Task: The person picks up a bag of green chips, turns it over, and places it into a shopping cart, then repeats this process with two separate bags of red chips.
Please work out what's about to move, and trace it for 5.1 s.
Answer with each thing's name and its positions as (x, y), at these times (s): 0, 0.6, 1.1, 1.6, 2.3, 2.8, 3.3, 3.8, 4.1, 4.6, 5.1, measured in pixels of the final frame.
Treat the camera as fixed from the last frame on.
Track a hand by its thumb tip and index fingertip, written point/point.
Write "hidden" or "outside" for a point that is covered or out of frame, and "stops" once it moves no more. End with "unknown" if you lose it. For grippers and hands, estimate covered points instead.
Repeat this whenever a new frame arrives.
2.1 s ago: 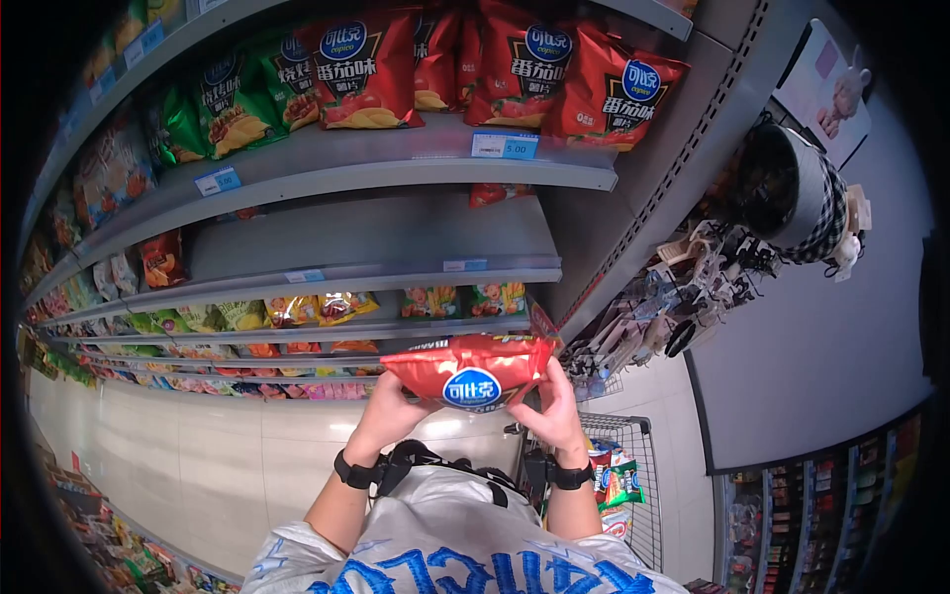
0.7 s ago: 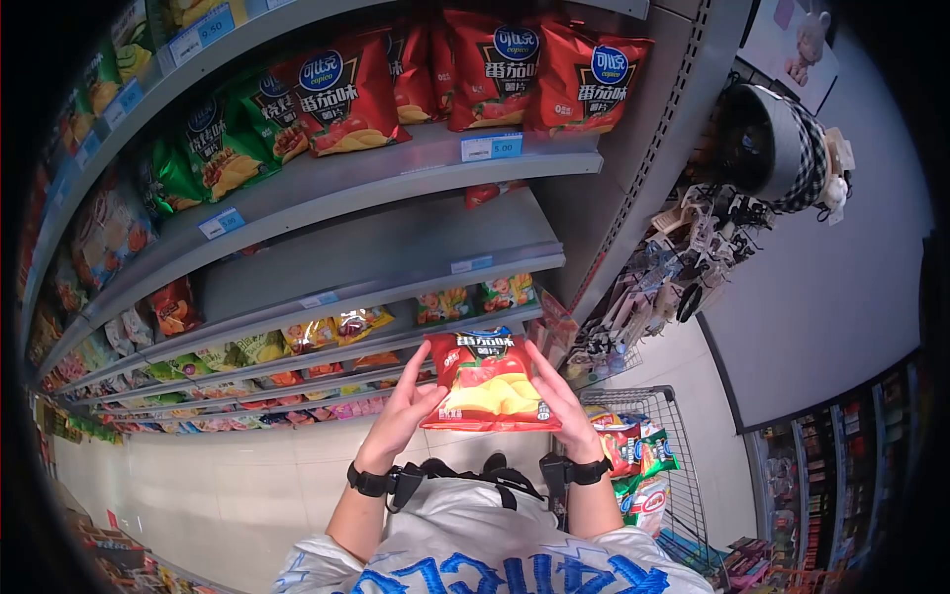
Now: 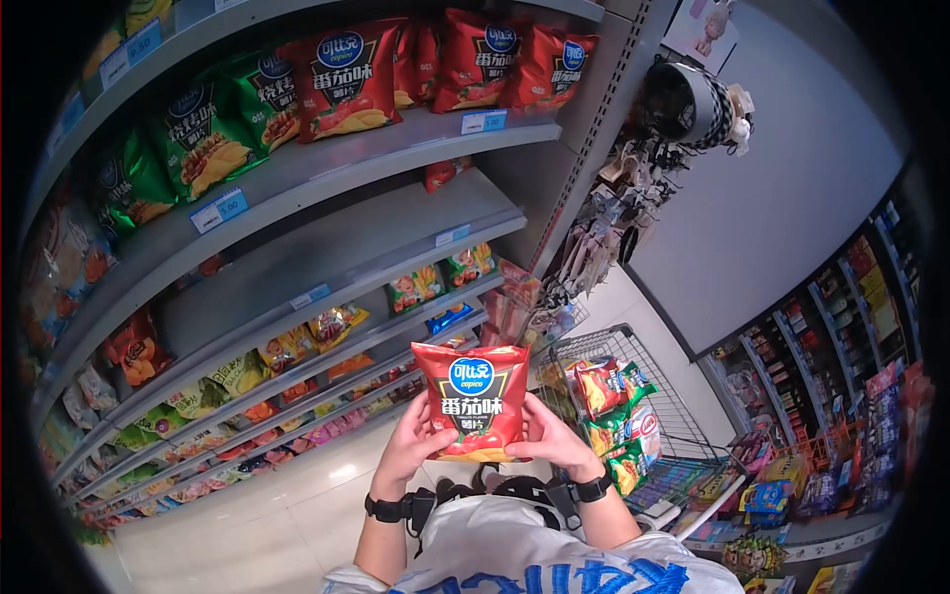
red tomato chip bag: (472, 401) (518, 401) (615, 404) (643, 443) (663, 443) stops
left hand: (456, 435)/(441, 385) (530, 428)/(512, 382) (646, 408)/(630, 380) (661, 442)/(653, 434) (651, 441)/(649, 431) (604, 392)/(599, 384) (512, 289)/(513, 275) (510, 216)/(509, 197) (532, 168)/(521, 139) (557, 119)/(523, 84) (564, 119)/(532, 79)
right hand: (508, 452)/(504, 391) (559, 431)/(560, 390) (655, 417)/(651, 403) (672, 448)/(669, 448) (651, 455)/(652, 458) (620, 405)/(626, 402) (496, 324)/(503, 299) (517, 216)/(528, 187) (556, 152)/(572, 125) (566, 106)/(593, 82) (587, 118)/(618, 81)

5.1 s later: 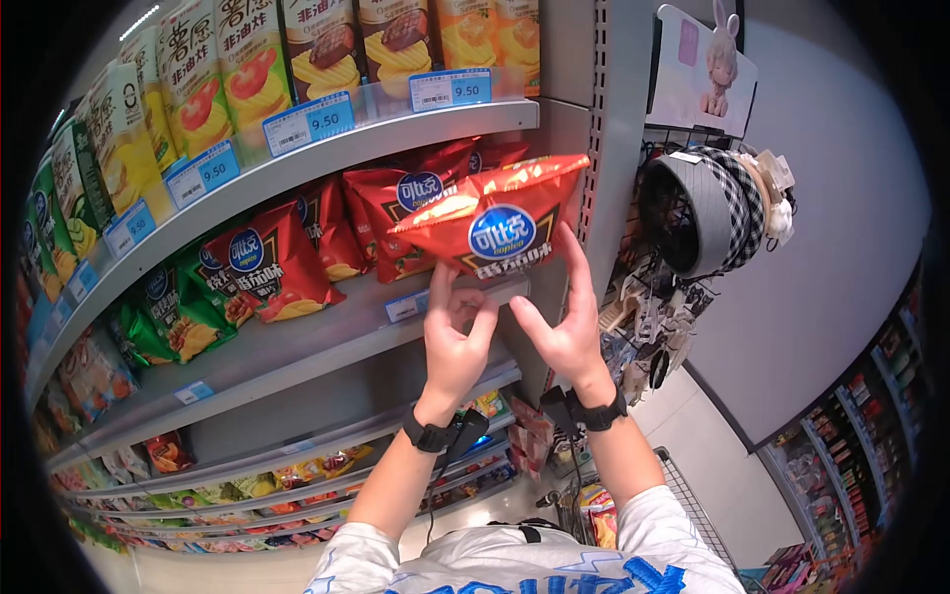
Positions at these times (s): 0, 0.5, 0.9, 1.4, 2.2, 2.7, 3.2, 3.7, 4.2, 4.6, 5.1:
red tomato chip bag: (497, 223) (530, 315) (473, 411) (452, 452) (485, 450) (462, 463) (508, 459) (480, 458) (487, 487) (488, 484) (497, 504)
left hand: (492, 303)/(448, 251) (492, 385)/(464, 331) (453, 451)/(420, 393) (431, 480)/(410, 434) (493, 508)/(459, 470) (466, 495)/(430, 458) (465, 512)/(435, 475) (482, 518)/(446, 471) (473, 517)/(452, 480) (478, 519)/(462, 483) (475, 531)/(459, 484)
right hand: (517, 303)/(567, 225) (513, 399)/(570, 338) (490, 467)/(529, 430) (464, 491)/(488, 445) (509, 486)/(515, 450) (525, 489)/(537, 460) (519, 489)/(529, 450) (515, 508)/(518, 469) (527, 499)/(525, 462) (525, 496)/(523, 464) (529, 516)/(523, 477)

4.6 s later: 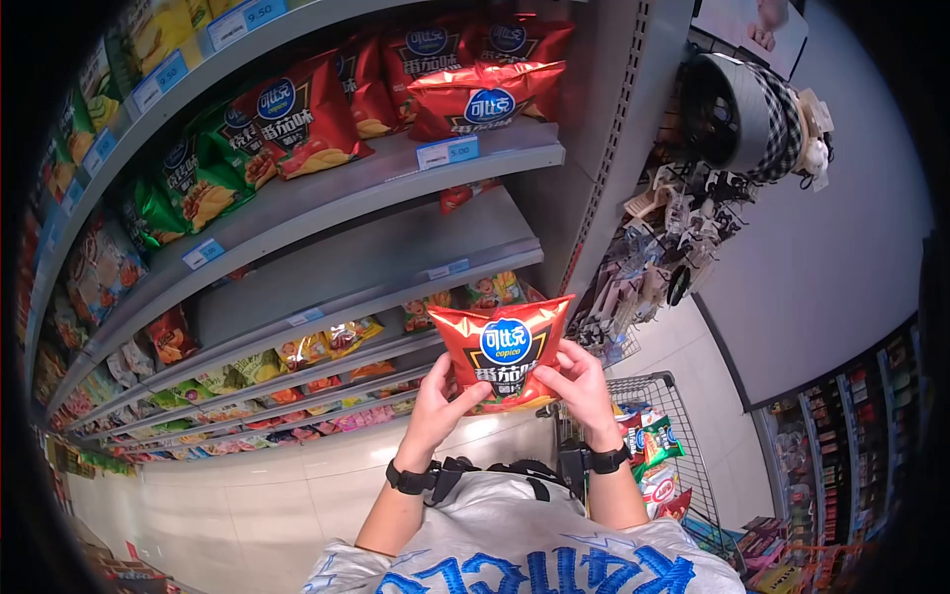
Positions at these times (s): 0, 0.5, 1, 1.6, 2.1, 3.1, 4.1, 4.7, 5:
red tomato chip bag: (502, 353) (508, 374) (490, 361) (477, 376) (511, 396) (602, 447) (652, 463) stops
wire shopping cart: (650, 463) (650, 463) (650, 463) (650, 463) (650, 463) (650, 463) (650, 463) (650, 463) (663, 509)
left hand: (488, 389)/(474, 350) (483, 401)/(473, 344) (465, 389)/(461, 355) (384, 355)/(417, 351) (442, 362)/(461, 354) (634, 465)/(641, 440) (621, 519)/(626, 509) (463, 474)/(457, 464) (414, 492)/(408, 486)
right hand: (539, 371)/(540, 337) (542, 392)/(541, 345) (523, 381)/(544, 351) (503, 351)/(498, 343) (526, 397)/(547, 367) (661, 482)/(652, 471) (637, 519)/(644, 515) (604, 480)/(604, 476) (587, 510)/(594, 514)

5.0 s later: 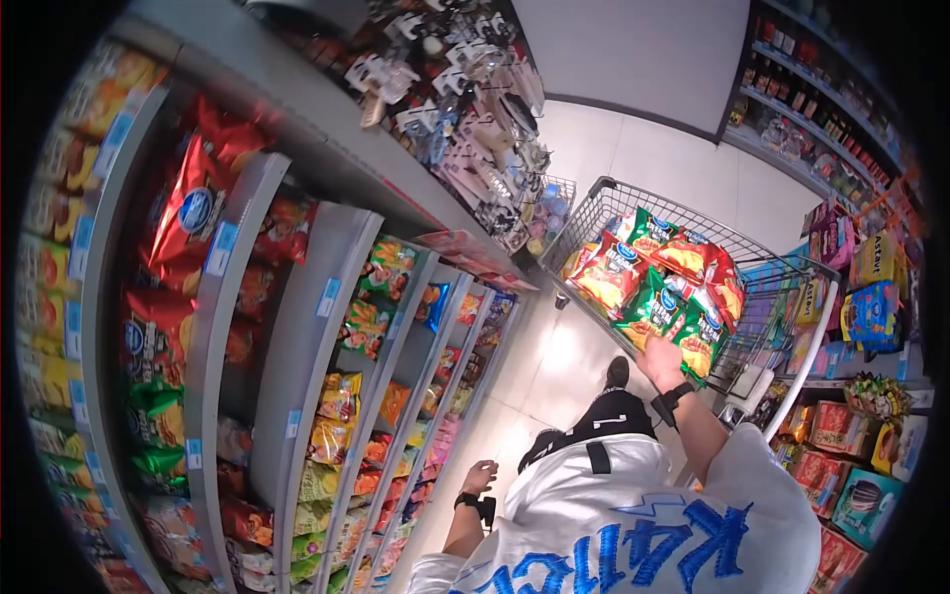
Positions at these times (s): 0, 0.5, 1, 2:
wire shopping cart: (683, 297) (674, 296) (663, 316) (648, 314)
left hand: (498, 464)/(494, 462) (471, 512)/(470, 509) (511, 550)/(516, 548) (503, 523)/(502, 524)
right hand: (635, 353)/(647, 350) (634, 382)/(656, 360) (623, 404)/(642, 386) (621, 410)/(637, 407)

